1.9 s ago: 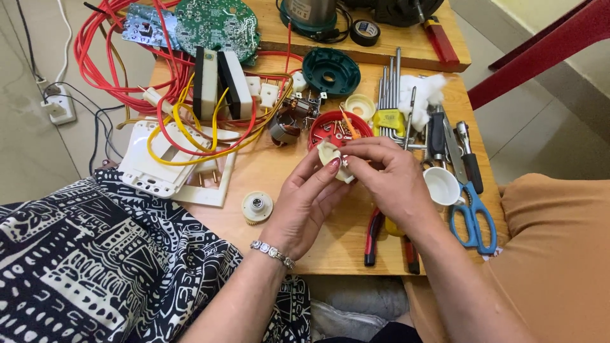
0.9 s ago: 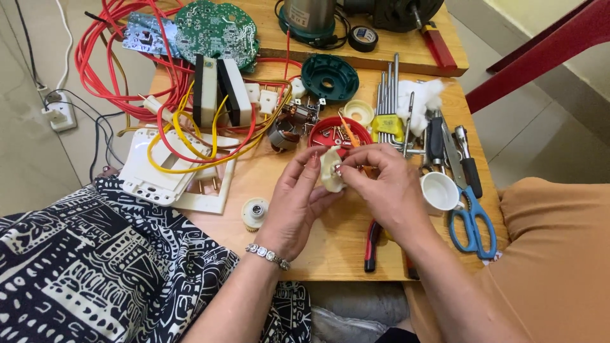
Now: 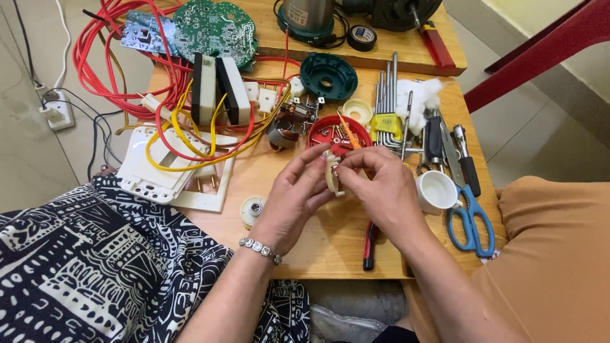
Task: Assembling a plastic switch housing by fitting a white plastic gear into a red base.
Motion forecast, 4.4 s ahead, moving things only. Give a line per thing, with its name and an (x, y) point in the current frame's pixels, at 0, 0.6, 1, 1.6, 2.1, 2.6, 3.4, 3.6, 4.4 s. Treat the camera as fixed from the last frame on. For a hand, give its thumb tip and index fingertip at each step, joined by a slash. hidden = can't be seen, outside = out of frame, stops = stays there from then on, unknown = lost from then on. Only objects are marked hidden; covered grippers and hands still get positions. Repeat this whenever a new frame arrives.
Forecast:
left hand: (325, 159)/(328, 143) (344, 173)/(336, 150) (332, 167)/(332, 154) (325, 158)/(330, 148) (345, 181)/(330, 145) (324, 163)/(323, 149) (343, 173)/(327, 139) (341, 171)/(324, 136) (323, 157)/(326, 145)

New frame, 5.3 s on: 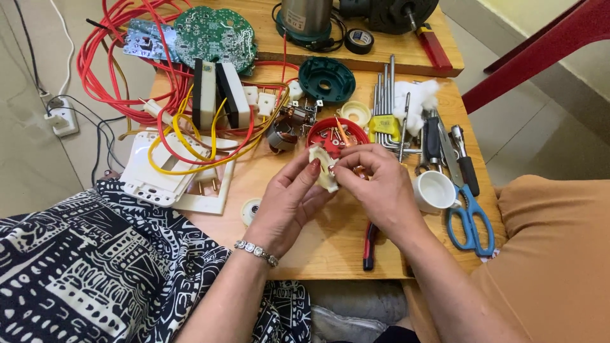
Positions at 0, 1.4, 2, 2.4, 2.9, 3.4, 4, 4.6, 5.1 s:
small cotton wad: (332, 167) (342, 150) (348, 146) (342, 152) (336, 158) (337, 161) (338, 166) (337, 165) (324, 173)
left hand: (317, 162)/(318, 148) (340, 189)/(303, 144) (345, 195)/(326, 155) (301, 153)/(316, 152) (305, 159)/(323, 167) (310, 160)/(325, 167) (320, 164)/(331, 165) (322, 165)/(330, 164) (302, 154)/(315, 154)
right hand: (333, 174)/(337, 172) (348, 150)/(346, 148) (355, 148)/(355, 144) (346, 154)/(346, 144) (340, 162)/(337, 146) (337, 166)/(331, 152) (345, 167)/(336, 157) (343, 169)/(337, 158) (334, 175)/(328, 167)

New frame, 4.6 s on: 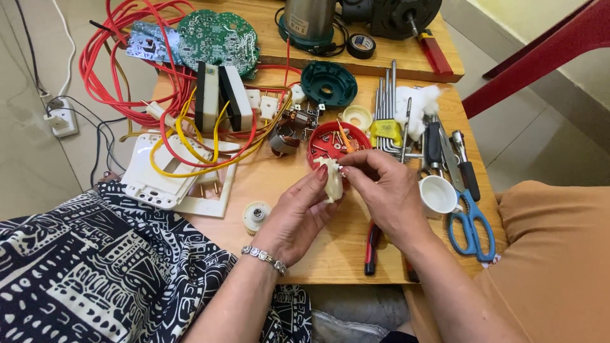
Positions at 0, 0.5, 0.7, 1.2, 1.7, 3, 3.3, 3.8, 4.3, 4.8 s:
cream plastic disc with center hole: (332, 179) (316, 167) (317, 168) (333, 177) (321, 173) (324, 177) (329, 184) (333, 179) (332, 174) (329, 174)
small cotton wad: (340, 169) (327, 177) (324, 178) (340, 164) (325, 175) (336, 169) (330, 168) (346, 159) (344, 159) (334, 164)
left hand: (325, 169)/(333, 167) (305, 157)/(318, 157) (308, 156)/(320, 159) (324, 169)/(331, 161) (314, 163)/(320, 159) (313, 162)/(328, 161) (326, 169)/(337, 166) (325, 168)/(336, 165) (326, 167)/(330, 158) (333, 173)/(333, 166)
right hand: (346, 172)/(340, 162) (337, 179)/(331, 171) (332, 180)/(326, 171) (345, 168)/(342, 160) (331, 178)/(328, 168) (342, 171)/(338, 165) (335, 173)/(333, 167) (352, 166)/(352, 161) (351, 165)/(350, 154) (340, 168)/(335, 158)

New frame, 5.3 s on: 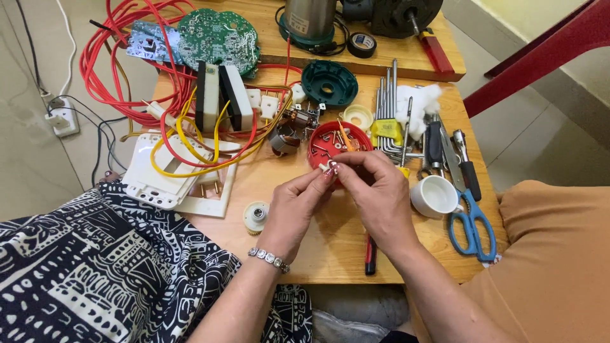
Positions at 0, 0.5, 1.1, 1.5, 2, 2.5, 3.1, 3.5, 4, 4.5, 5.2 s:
small cotton wad: (332, 164) (340, 160) (346, 156) (346, 154) (350, 151) (339, 161) (333, 162) (341, 159) (338, 159) (334, 159) (328, 160)
left hand: (331, 173)/(331, 165) (335, 176)/(332, 164) (328, 169)/(334, 164) (315, 161)/(328, 160) (319, 162)/(325, 147) (317, 166)/(329, 168) (317, 168)/(328, 167) (325, 171)/(334, 168) (327, 172)/(332, 166) (325, 169)/(332, 164) (321, 169)/(327, 163)
right hand: (334, 168)/(333, 159) (341, 167)/(341, 158) (352, 161)/(350, 156) (350, 157)/(349, 150) (353, 154)/(349, 143) (343, 165)/(342, 155) (340, 170)/(334, 159) (346, 165)/(344, 154) (345, 167)/(344, 161) (341, 165)/(338, 160) (335, 168)/(331, 160)

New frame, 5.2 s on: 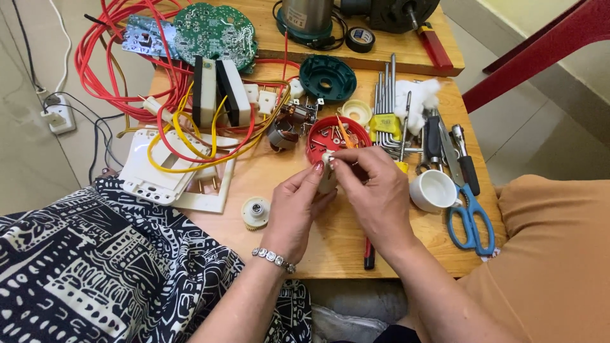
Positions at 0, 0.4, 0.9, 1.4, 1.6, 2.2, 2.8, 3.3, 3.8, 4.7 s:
left hand: (322, 167)/(328, 160) (324, 168)/(333, 163) (314, 165)/(328, 163) (314, 163)/(329, 160) (312, 161)/(329, 161) (315, 163)/(328, 163) (314, 161)/(316, 169) (322, 164)/(320, 169) (312, 159)/(322, 160) (324, 164)/(318, 153)

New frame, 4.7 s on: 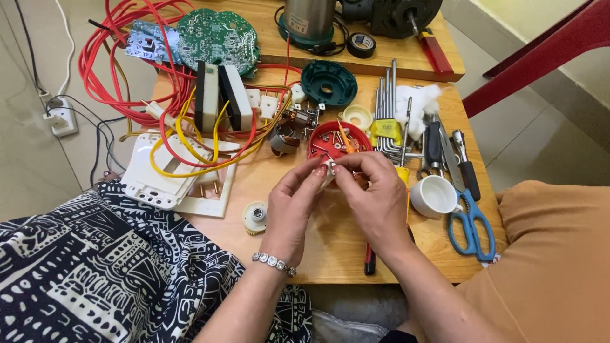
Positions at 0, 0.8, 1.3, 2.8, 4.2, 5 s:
cream plastic disc with center hole: (326, 175) (324, 171) (329, 168) (318, 174) (315, 172) (301, 164)
small cotton wad: (331, 165) (332, 165) (336, 163) (332, 164) (335, 167) (316, 182)
left hand: (327, 169)/(321, 158) (323, 167)/(314, 154) (326, 169)/(318, 154) (306, 159)/(313, 150) (292, 156)/(308, 146) (275, 155)/(287, 140)
right hand: (335, 173)/(334, 166) (345, 170)/(337, 161) (341, 170)/(338, 153) (339, 173)/(333, 162) (340, 171)/(337, 165) (324, 183)/(319, 178)

